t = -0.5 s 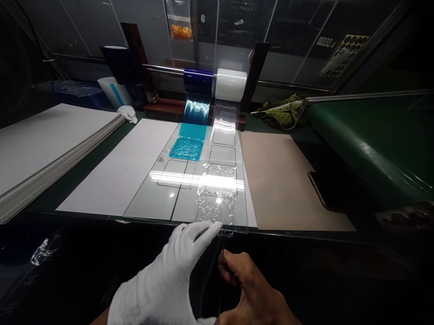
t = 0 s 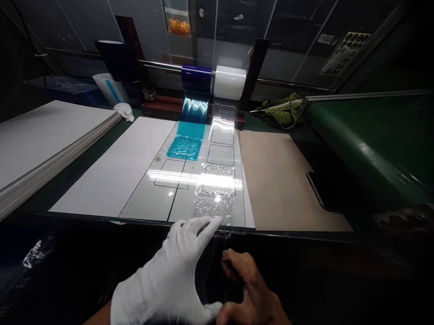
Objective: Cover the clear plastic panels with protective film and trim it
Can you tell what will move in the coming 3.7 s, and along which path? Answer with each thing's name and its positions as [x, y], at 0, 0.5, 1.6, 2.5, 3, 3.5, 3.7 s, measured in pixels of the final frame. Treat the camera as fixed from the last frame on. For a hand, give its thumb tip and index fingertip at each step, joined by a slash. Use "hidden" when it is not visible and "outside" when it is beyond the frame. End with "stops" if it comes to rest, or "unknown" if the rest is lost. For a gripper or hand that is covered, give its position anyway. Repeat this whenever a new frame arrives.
craft knife: [224, 260] [283, 188] [280, 194] stops
clear plastic panel: [217, 266] [207, 241] [218, 153] stops
blue protective film roll: [196, 78] [196, 78] [196, 78] [196, 78] [196, 78] [190, 73] [186, 68]
left hand: [217, 305]/[221, 217] [200, 256]/[192, 200] [183, 193]/[146, 166] unknown
right hand: outside/[222, 282] [279, 190]/[279, 189] [228, 168]/[230, 130] [228, 163]/[226, 130] [233, 169]/[236, 140] [229, 159]/[229, 143] [203, 140]/[200, 149]

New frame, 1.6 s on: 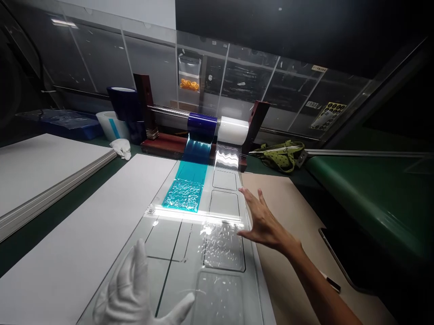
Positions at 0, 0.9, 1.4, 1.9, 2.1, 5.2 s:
craft knife: [328, 281] [328, 281] [328, 281] [328, 281] [328, 281] [277, 259]
plastic panel with blue film: [182, 195] [182, 195] [182, 195] [182, 195] [179, 200] [139, 309]
right hand: [237, 230]/[241, 189] [234, 217]/[233, 181] [241, 228]/[245, 194] [241, 225]/[240, 202] [212, 201]/[205, 206] [284, 262]/[271, 254]

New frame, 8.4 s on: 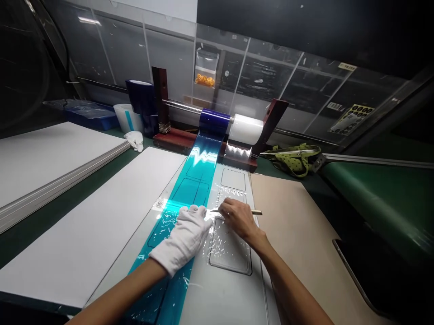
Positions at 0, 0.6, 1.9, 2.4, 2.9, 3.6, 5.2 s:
craft knife: [241, 212] [306, 244] [286, 280] [265, 283] [240, 286] [184, 257] [221, 228]
clear plastic panel: [231, 246] [231, 246] [193, 187] [193, 189] [190, 195] stops
plastic panel with blue film: [149, 298] [149, 298] [149, 298] [149, 298] [149, 298] [140, 302] [76, 256]
left hand: [201, 220]/[206, 219] [208, 226]/[204, 221] [195, 173]/[191, 172] [196, 178]/[193, 168] [134, 270]/[139, 255] [126, 285]/[134, 271] unknown
right hand: [223, 209]/[222, 213] [276, 232]/[273, 237] [284, 276]/[282, 281] unknown

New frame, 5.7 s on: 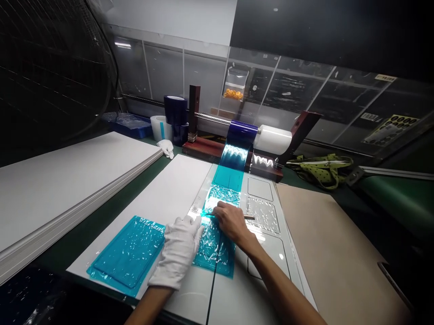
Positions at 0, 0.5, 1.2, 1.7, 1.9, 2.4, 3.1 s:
craft knife: [234, 216] [288, 261] [267, 300] outside outside [289, 315] [327, 265]
clear plastic panel: [216, 246] [217, 245] [226, 285] [182, 279] [129, 253] [137, 246] [147, 238]
left hand: [203, 224]/[199, 225] [213, 239]/[202, 216] [208, 299]/[227, 262] [158, 267]/[153, 251] [118, 234]/[120, 225] unknown
right hand: [219, 212]/[215, 218] [263, 243]/[256, 244] [248, 306]/[249, 309] outside/[238, 309] [252, 319]/[245, 301] [276, 295]/[265, 275] [299, 241]/[294, 242]

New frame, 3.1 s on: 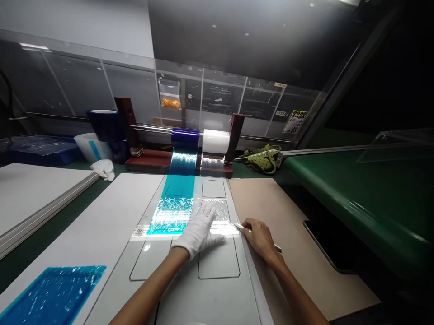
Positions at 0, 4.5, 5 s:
craft knife: [264, 241] [276, 244] [276, 244]
clear plastic panel: [216, 212] outside outside

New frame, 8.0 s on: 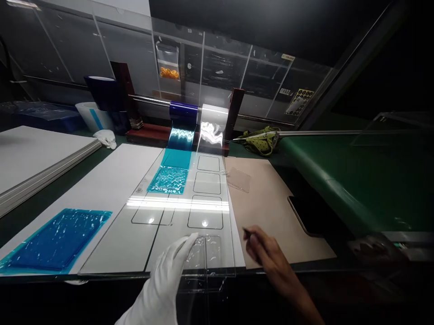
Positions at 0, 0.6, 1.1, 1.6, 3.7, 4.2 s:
craft knife: [248, 235] [241, 321] outside [288, 244] [243, 204] [243, 204]
clear plastic panel: [197, 275] [221, 320] [235, 321] [224, 282] [210, 217] [208, 218]
left hand: [182, 265]/[193, 232] [205, 298]/[225, 266] [238, 313]/[256, 269] outside/[230, 241] unknown
right hand: [250, 235]/[240, 237] outside outside [272, 252]/[277, 248] [207, 222]/[207, 189] [225, 165]/[225, 166]

